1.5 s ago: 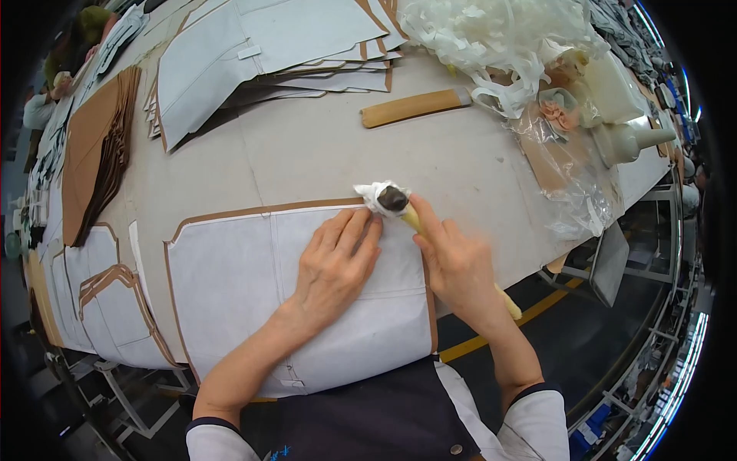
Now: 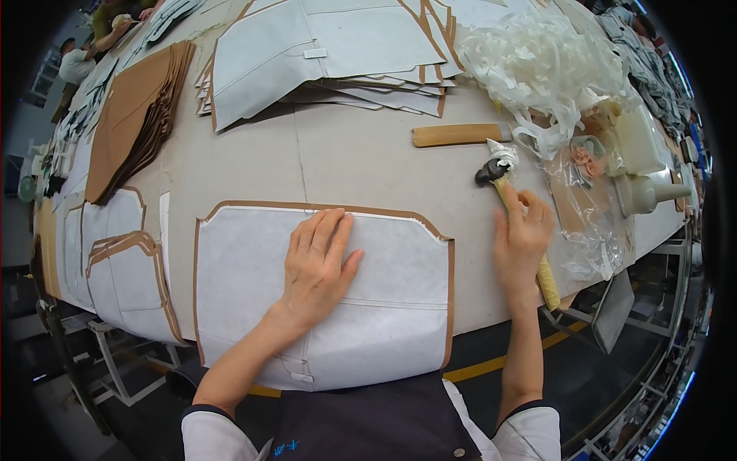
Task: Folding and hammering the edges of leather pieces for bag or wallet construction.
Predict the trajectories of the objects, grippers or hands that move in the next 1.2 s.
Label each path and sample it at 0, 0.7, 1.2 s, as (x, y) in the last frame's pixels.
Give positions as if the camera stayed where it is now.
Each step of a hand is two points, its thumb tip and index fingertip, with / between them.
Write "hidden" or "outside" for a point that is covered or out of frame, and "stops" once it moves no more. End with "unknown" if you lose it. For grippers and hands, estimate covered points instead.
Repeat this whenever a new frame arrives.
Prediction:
right hand: (499, 211)/(505, 185) (383, 223)/(368, 208) (378, 238)/(359, 214)

